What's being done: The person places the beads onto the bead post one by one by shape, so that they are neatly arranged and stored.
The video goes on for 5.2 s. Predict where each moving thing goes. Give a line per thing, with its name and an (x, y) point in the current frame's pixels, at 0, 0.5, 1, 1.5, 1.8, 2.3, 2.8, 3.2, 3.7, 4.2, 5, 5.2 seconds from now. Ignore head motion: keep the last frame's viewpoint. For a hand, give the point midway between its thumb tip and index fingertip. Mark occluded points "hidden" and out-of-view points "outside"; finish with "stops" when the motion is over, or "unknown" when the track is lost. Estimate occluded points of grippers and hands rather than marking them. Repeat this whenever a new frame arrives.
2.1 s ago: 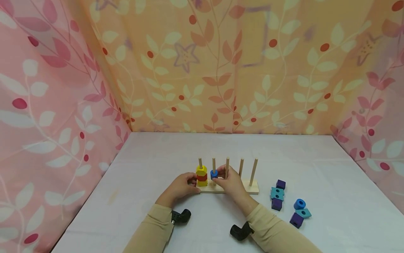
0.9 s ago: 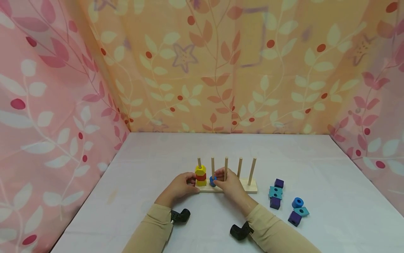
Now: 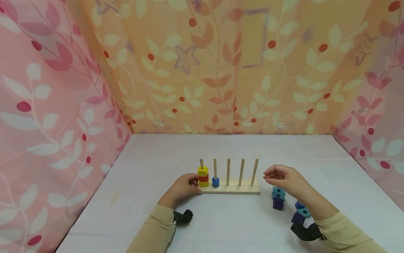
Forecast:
blue cylinder bead: (299, 205) (299, 205) (299, 202) (298, 198) (297, 198) (294, 180) (266, 154) (235, 151) (218, 152) (216, 154) (215, 162) (215, 165)
right hand: (264, 179) (293, 195) (300, 201) (297, 199) (296, 199) (293, 180) (265, 155) (234, 152) (215, 154) (212, 155) (215, 160) (216, 163)

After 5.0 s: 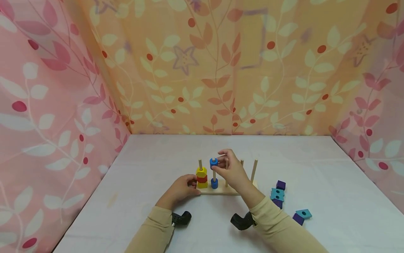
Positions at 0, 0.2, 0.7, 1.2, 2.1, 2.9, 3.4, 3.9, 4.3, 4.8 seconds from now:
blue cylinder bead: (214, 163) (214, 166) (214, 174) stops
purple cube bead: (281, 186) (281, 186) (281, 186) (281, 186) (281, 186) (281, 186) (281, 186) (282, 185) (281, 181) (278, 170)
right hand: (214, 161) (215, 164) (215, 175) (215, 179) (231, 181) (268, 177) (278, 181) (281, 189) (280, 183) (277, 170)

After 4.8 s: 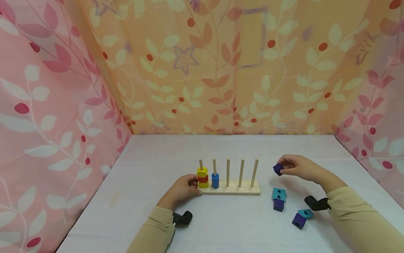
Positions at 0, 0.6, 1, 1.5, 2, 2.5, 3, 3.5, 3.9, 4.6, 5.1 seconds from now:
purple cube bead: (278, 169) (272, 154) (260, 148) (238, 147) (228, 150) (226, 155) stops
right hand: (278, 170) (271, 154) (259, 144) (237, 145) (225, 150) (224, 152) (225, 157) (226, 159) stops

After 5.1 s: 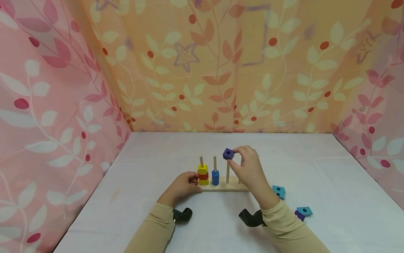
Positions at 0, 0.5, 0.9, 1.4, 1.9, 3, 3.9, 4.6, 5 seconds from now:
purple cube bead: (229, 154) (228, 155) (228, 156) (228, 166) (227, 175) (228, 180) stops
right hand: (230, 158) (229, 158) (230, 156) (228, 168) (228, 175) (240, 171) (274, 196) (275, 207) (274, 208)

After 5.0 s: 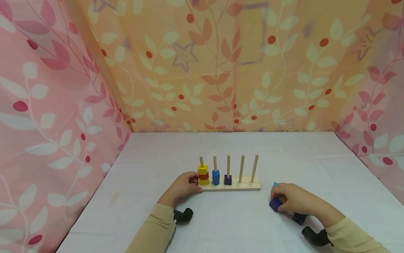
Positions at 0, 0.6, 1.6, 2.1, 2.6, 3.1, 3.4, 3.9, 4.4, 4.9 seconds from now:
purple cube bead: (275, 204) (274, 203) (249, 150) (231, 149) (229, 151) (229, 158) (228, 162) (228, 171) stops
right hand: (275, 207) (270, 206) (250, 153) (231, 152) (228, 153) (230, 155) (229, 162) (229, 171) (229, 176) (234, 172)

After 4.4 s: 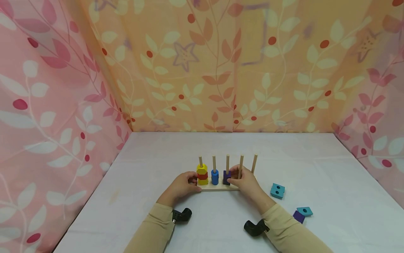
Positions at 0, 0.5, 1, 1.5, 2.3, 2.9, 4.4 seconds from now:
purple cube bead: (299, 216) (299, 216) (299, 216) (299, 216) (296, 217) (283, 192) (231, 150)
right hand: (228, 177) (233, 172) (263, 182) (293, 204) (295, 218) (282, 195) (230, 152)

